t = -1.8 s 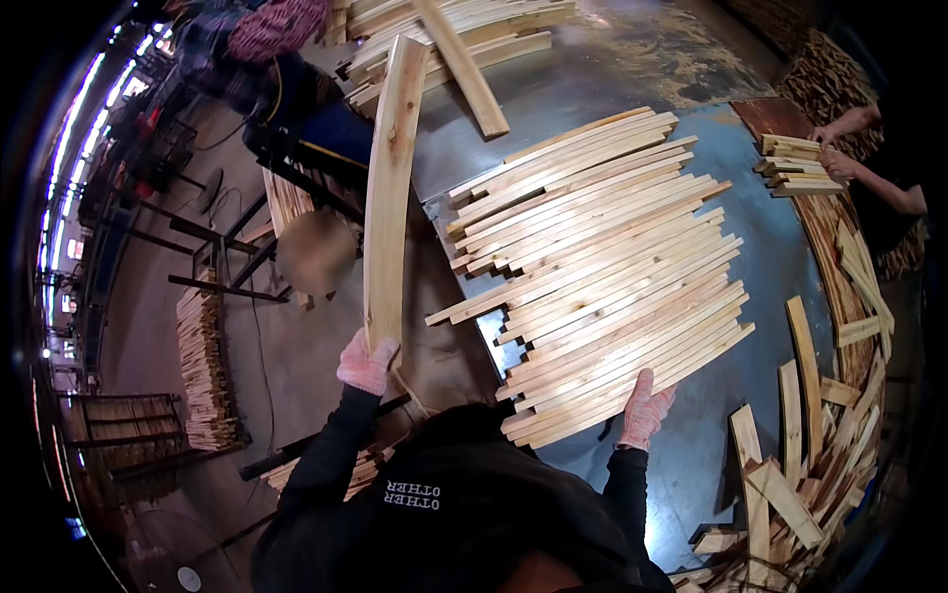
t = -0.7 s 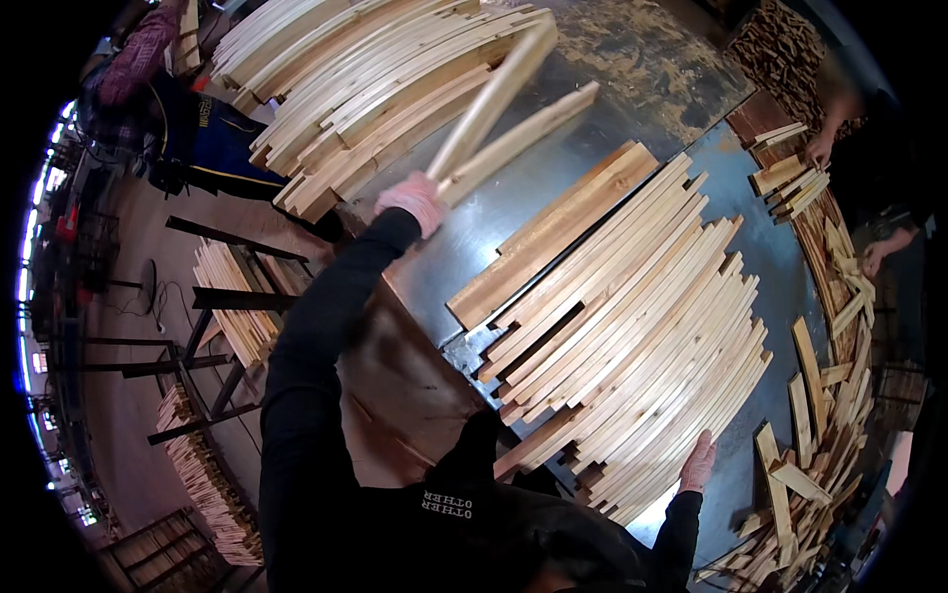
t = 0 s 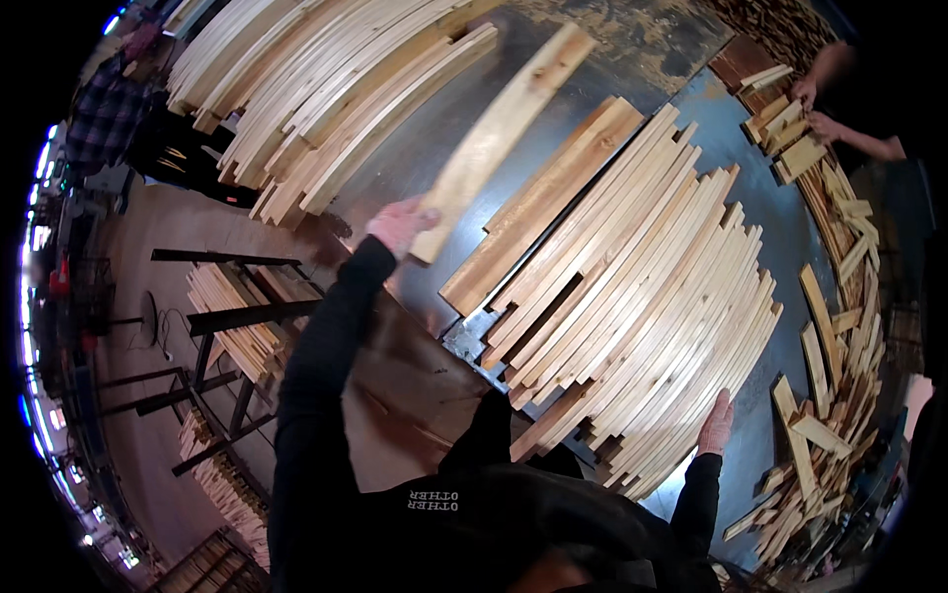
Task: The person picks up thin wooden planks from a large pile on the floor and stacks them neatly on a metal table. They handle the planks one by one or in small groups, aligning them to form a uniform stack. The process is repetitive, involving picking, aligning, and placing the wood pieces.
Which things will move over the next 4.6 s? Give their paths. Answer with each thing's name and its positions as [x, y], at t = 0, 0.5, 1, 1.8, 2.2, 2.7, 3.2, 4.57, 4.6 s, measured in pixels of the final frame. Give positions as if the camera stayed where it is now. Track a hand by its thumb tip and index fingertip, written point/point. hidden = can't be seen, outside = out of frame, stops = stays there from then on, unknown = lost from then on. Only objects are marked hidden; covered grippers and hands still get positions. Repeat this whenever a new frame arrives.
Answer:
pale plank with dark knots: [501, 133] [582, 167] [535, 180] [197, 325] [202, 380] [236, 339] hidden hidden hidden
left hand: [432, 215]/[434, 202] [523, 238]/[516, 228] [432, 226]/[446, 214] [233, 391]/[238, 384] [233, 409]/[238, 417] [265, 371]/[265, 376] [409, 395]/[409, 376] [723, 463]/[717, 452] [717, 470]/[709, 459]
right hand: [721, 396]/[726, 401] [721, 394]/[723, 399] [683, 341]/[694, 326] [638, 315]/[648, 302] [679, 338]/[687, 337] [631, 385]/[635, 393] [591, 426]/[592, 410] [799, 486]/[819, 486] [798, 486]/[820, 484]

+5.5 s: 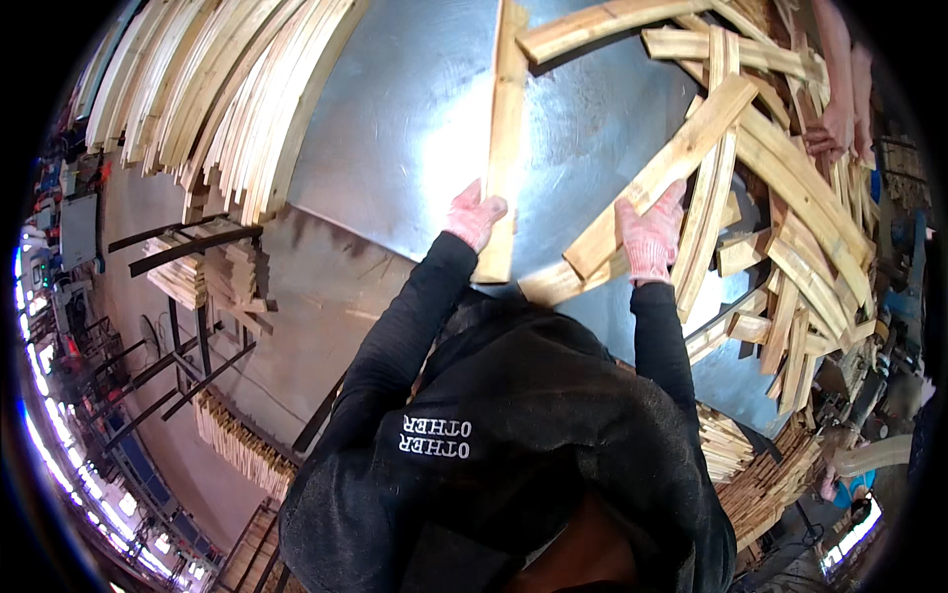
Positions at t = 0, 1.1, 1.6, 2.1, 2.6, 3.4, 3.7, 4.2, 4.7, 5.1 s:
yellowish wooden plank: [504, 141] [410, 107] [407, 111] [423, 86] [370, 119] stops
golden knotted plank: [662, 175] [630, 150] [613, 73] [441, 100] [383, 125] stops
reddish-streaked plank: hidden [563, 93] [537, 125] [537, 125] [537, 125] [532, 128] [541, 113] [516, 100] [510, 82] [483, 88]
pair of pale planks: hidden hidden hidden outside outside [600, 140] [567, 134] [543, 125] [526, 102] [504, 95]
long pale plank: hidden hidden hidden hidden hidden [764, 185] [764, 185] [764, 185] [757, 167] [659, 104]
left hand: [499, 205]/[501, 186] [541, 184]/[513, 128] [411, 215]/[361, 200] [388, 200]/[362, 169] [469, 207]/[426, 156] [521, 167]/[547, 167] [579, 233]/[545, 170] [542, 188]/[531, 169] [513, 205]/[471, 154] [480, 197]/[439, 155]
right hand: [625, 204]/[682, 184] [590, 193]/[657, 175] [634, 136]/[653, 112] [425, 106]/[418, 96] [587, 58]/[617, 35] [617, 150]/[588, 152] [569, 145]/[574, 155] [675, 212]/[722, 186] [771, 200]/[778, 159] [652, 123]/[664, 126]

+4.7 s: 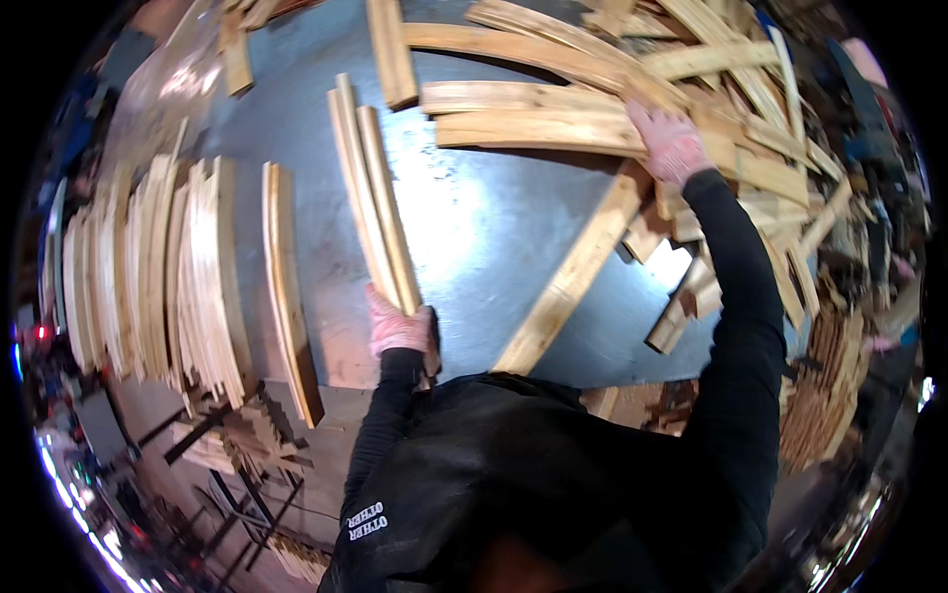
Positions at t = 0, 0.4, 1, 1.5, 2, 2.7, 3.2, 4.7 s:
reddish-streaked plank: [360, 208] [344, 225] [340, 211] [324, 184] [324, 184] [324, 184] hidden hidden
pair of pale planks: [384, 215] [364, 219] [359, 214] [338, 168] [338, 168] [338, 168] hidden hidden
long pale plank: [622, 126] [476, 152] [375, 204] [353, 145] [353, 145] [353, 145] hidden hidden
flat tan plank: [391, 52] [391, 52] [391, 52] [391, 52] [384, 21] [424, 181] [332, 227] hidden
pinkish wooden planks: hidden hidden [521, 100] [557, 43] [542, 120] [471, 174] [434, 220] [375, 228]
left hand: [421, 309]/[366, 287] [392, 317]/[345, 299] [407, 318]/[346, 293] [422, 186]/[374, 145] [388, 87]/[370, 75] [475, 271]/[423, 250] [362, 337]/[375, 304] [413, 351]/[351, 323]
right hand: [653, 149]/[636, 104] [468, 188]/[498, 166] [468, 136]/[466, 95] [547, 63]/[542, 23] [541, 134]/[535, 132] [437, 159]/[459, 149] [415, 224]/[422, 202] [523, 113]/[557, 81]

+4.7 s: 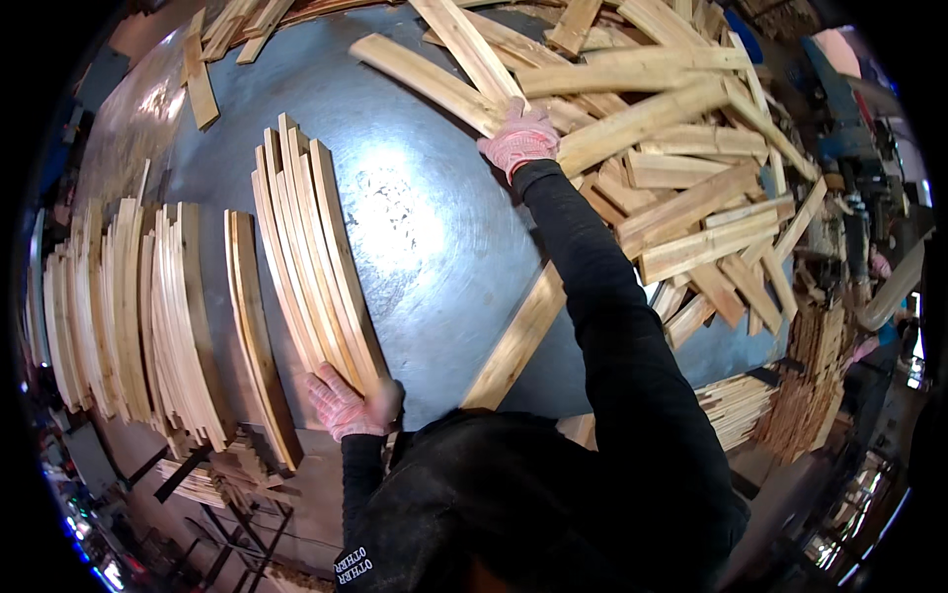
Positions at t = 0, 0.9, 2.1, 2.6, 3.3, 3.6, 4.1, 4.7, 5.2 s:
yellowish wooden plank: [247, 341] [247, 341] [257, 321] [188, 446] [180, 389] [192, 410] [218, 436] [175, 359] [174, 374]
golden knotted plank: [259, 341] [259, 341] [271, 314] [195, 437] [187, 383] [186, 377] [185, 367] [184, 355] [183, 367]
bundle of aligned planks: [314, 259] [324, 297] [342, 281] [325, 298] [299, 337] stops
light wooden plank: [430, 82] [411, 257] hidden hidden hidden hidden hidden hidden hidden
light wooden plank: [474, 52] [471, 243] [374, 266] hidden hidden hidden hidden hidden hidden
left hand: [384, 388]/[321, 364] [428, 286]/[407, 286] [299, 401]/[265, 387] [240, 471]/[214, 475] [193, 417]/[171, 411] [238, 478]/[230, 442] [246, 465]/[237, 438] [203, 424]/[185, 412] [220, 437]/[194, 429]
right hand: [488, 143]/[524, 106] [476, 289]/[476, 293] [377, 323]/[402, 281] [335, 333]/[365, 267] [235, 282]/[234, 225] [208, 184]/[217, 142] [179, 191]/[181, 144] [157, 230]/[154, 221] [214, 273]/[225, 242]

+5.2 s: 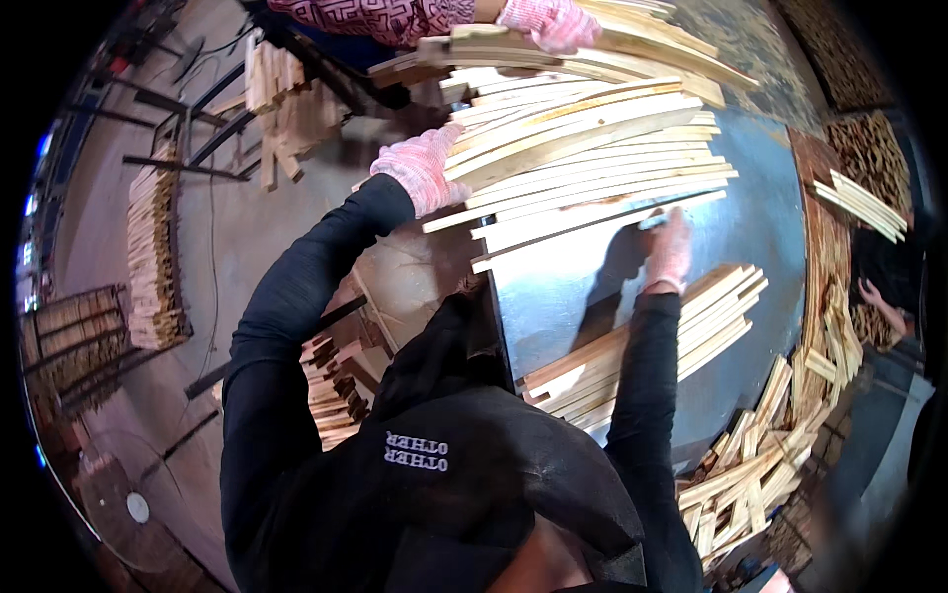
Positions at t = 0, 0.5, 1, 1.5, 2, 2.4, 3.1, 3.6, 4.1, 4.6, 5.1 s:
yellowish wooden plank: [555, 119] [242, 202] [205, 93] [248, 80] hidden hidden hidden hidden hidden hidden hidden
golden knotted plank: [566, 138] [259, 200] [213, 88] [254, 77] hidden hidden hidden hidden hidden hidden hidden
bundle of aligned planks: [630, 353] [630, 353] [630, 353] [630, 353] [630, 353] [630, 353] [754, 347] [683, 342] [627, 322] [638, 308] [632, 322]
left hand: [462, 189]/[453, 129] [281, 346]/[239, 325] [224, 113]/[208, 128] [258, 89]/[240, 97] [284, 193]/[294, 170] [640, 311]/[644, 263] [793, 312]/[796, 284] [673, 311]/[672, 289] [624, 310]/[620, 256] [598, 352]/[596, 305] [567, 337]/[562, 329]
right hand: [662, 200]/[678, 206] [616, 196]/[612, 212] [626, 247]/[656, 247] [601, 156]/[640, 160] [652, 462]/[664, 484] [640, 403]/[646, 403] [791, 365]/[805, 367] [685, 384]/[697, 362] [615, 359]/[629, 334] [591, 347]/[600, 331] [590, 356]/[617, 342]

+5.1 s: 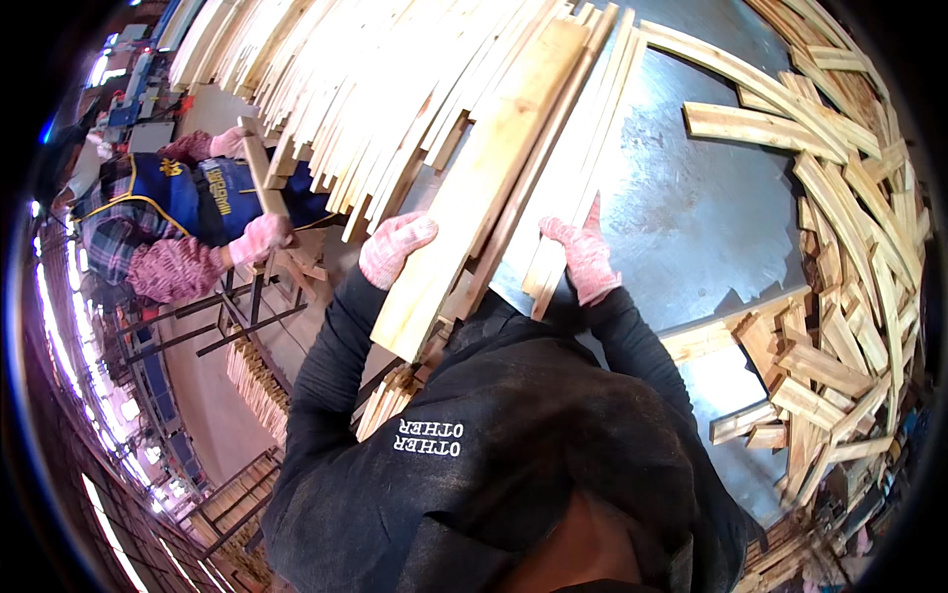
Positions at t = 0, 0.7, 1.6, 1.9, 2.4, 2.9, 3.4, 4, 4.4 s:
bundle of aligned planks: [541, 163] [560, 98] stops
broad knotted plank: [481, 185] [509, 107] [714, 75] [676, 106] [710, 137] [694, 185] [666, 126] [649, 161] [648, 128]
tan wooden plank: hidden hidden [757, 165] [699, 186] [722, 263] [707, 206] [687, 151] [667, 169] [658, 144]
long pale plank: hidden hidden hidden hidden [893, 241] [893, 241] [809, 111] [705, 169] [697, 144]
left hand: [428, 223]/[449, 221] [487, 207]/[477, 187] [472, 110]/[446, 79] [666, 95]/[649, 99] [733, 166]/[712, 139] [691, 239]/[691, 230] [668, 195]/[676, 196] [656, 207]/[634, 181] [648, 204]/[633, 164]
right hand: [544, 223]/[586, 193] [499, 177]/[509, 161] [725, 206]/[775, 197] [684, 235]/[722, 217] [678, 316]/[722, 289] [686, 247]/[716, 232] [803, 200]/[833, 167] [615, 252]/[660, 222] [771, 109]/[793, 81]

